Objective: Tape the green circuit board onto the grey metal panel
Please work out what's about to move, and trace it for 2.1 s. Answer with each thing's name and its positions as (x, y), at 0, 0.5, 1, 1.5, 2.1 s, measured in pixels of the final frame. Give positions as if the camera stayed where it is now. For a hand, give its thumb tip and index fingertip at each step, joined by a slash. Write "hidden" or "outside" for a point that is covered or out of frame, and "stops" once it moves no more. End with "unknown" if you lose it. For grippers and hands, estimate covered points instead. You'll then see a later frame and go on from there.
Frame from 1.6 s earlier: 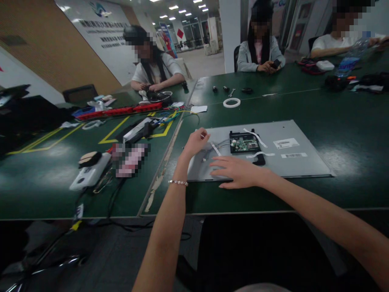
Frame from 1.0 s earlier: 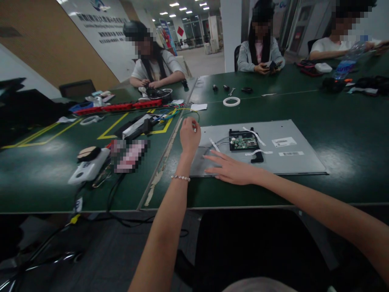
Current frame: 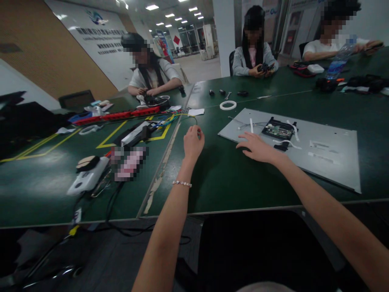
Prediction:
grey metal panel: (291, 144) (296, 141) (313, 132) (318, 130) (319, 130)
left hand: (200, 133)/(202, 132) (207, 137)/(208, 138) (206, 139)/(208, 140) (209, 142)/(211, 142) (209, 143)/(212, 144)
right hand: (244, 149)/(236, 146) (247, 142)/(240, 135) (262, 126)/(262, 123) (279, 129)/(274, 123) (281, 127)/(277, 122)

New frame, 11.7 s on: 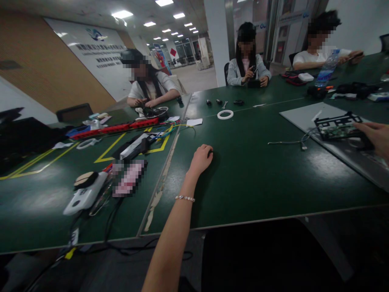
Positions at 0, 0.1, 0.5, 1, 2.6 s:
green circuit board in black bracket: (339, 130) (332, 130) (303, 130) (251, 152) (251, 153)

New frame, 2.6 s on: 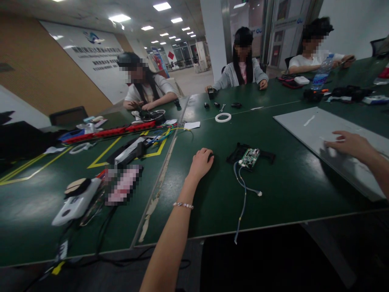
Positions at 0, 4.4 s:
right hand: (326, 142)/(332, 134) (364, 126)/(366, 129)

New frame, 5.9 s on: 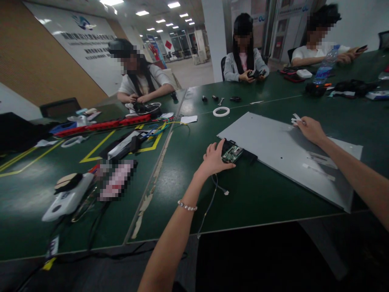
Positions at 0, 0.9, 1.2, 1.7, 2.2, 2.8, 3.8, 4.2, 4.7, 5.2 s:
grey metal panel: (287, 151) (263, 169) (254, 171) (254, 170) (253, 168) (252, 166) (254, 163) stops
green circuit board in black bracket: (232, 153) (239, 161) (239, 163) (238, 159) (241, 158) (240, 159) (238, 161) (241, 159) (239, 159) (238, 160)
bunch of white tape strips: (296, 119) (255, 129) (249, 127) (299, 129) (292, 125) (283, 121) (283, 122) (283, 122) (279, 122) (276, 120)
left hand: (235, 167)/(225, 140) (235, 176)/(239, 144) (236, 177)/(239, 148) (236, 174)/(234, 142) (239, 172)/(234, 138) (238, 176)/(228, 140) (209, 178)/(212, 178) (211, 169)/(214, 169) (233, 175)/(231, 145) (232, 175)/(230, 146)
right hand: (298, 122)/(299, 125) (257, 131)/(260, 135) (252, 129)/(255, 134) (302, 131)/(299, 135) unknown

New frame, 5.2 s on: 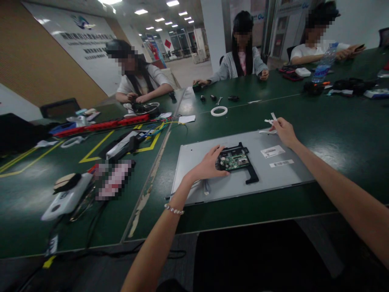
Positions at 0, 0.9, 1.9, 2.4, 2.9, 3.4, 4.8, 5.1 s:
bunch of white tape strips: (272, 120) (257, 125) (253, 130) (251, 132) (252, 132) (252, 133) (252, 132) (254, 129)
single white tape strip: hidden (255, 142) (221, 146) (222, 147) (224, 146) (224, 146) (222, 149) (222, 149)
left hand: (228, 175)/(225, 146) (256, 151)/(253, 145) (216, 150)/(217, 154) (217, 152)/(216, 157) (218, 151)/(224, 147) (218, 152)/(226, 148) (214, 160)/(223, 145) (216, 160)/(222, 145)
right hand: (274, 121)/(273, 127) (260, 123)/(261, 129) (253, 132)/(252, 137) (252, 136)/(251, 140) (254, 136)/(252, 140) (253, 137)/(252, 141) (253, 137)/(251, 139) (251, 139)/(250, 132)

